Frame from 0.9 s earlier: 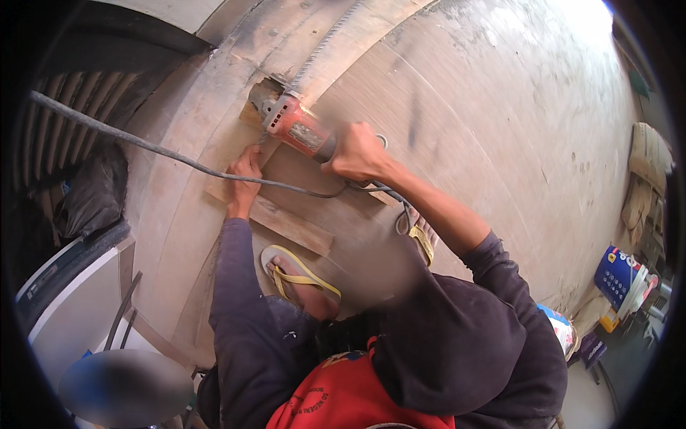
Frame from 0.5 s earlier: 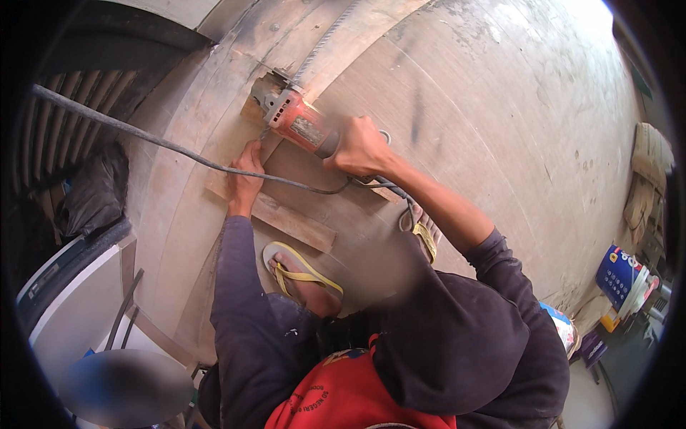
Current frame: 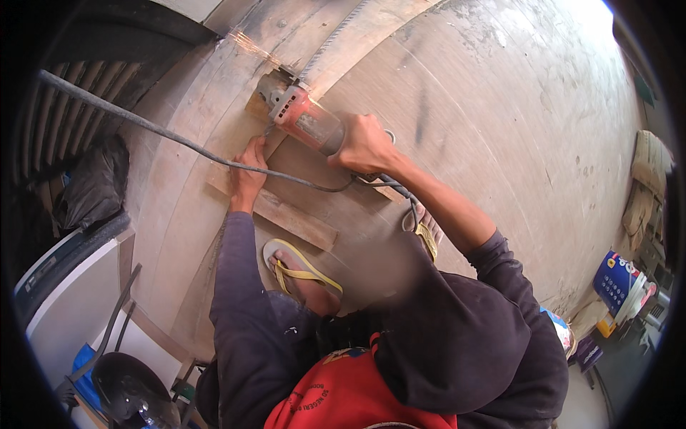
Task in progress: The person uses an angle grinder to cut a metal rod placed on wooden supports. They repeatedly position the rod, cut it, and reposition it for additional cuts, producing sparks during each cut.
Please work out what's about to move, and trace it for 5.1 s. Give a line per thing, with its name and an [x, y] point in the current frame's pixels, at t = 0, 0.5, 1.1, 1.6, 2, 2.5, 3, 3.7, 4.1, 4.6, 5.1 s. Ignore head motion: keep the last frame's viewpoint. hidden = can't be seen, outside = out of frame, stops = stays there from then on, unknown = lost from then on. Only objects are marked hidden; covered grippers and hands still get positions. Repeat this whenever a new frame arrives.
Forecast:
ribbed steel rod: [310, 65] [311, 64] [312, 64] [313, 63] [312, 62] [312, 63] [313, 62] [306, 64] [298, 64] stops

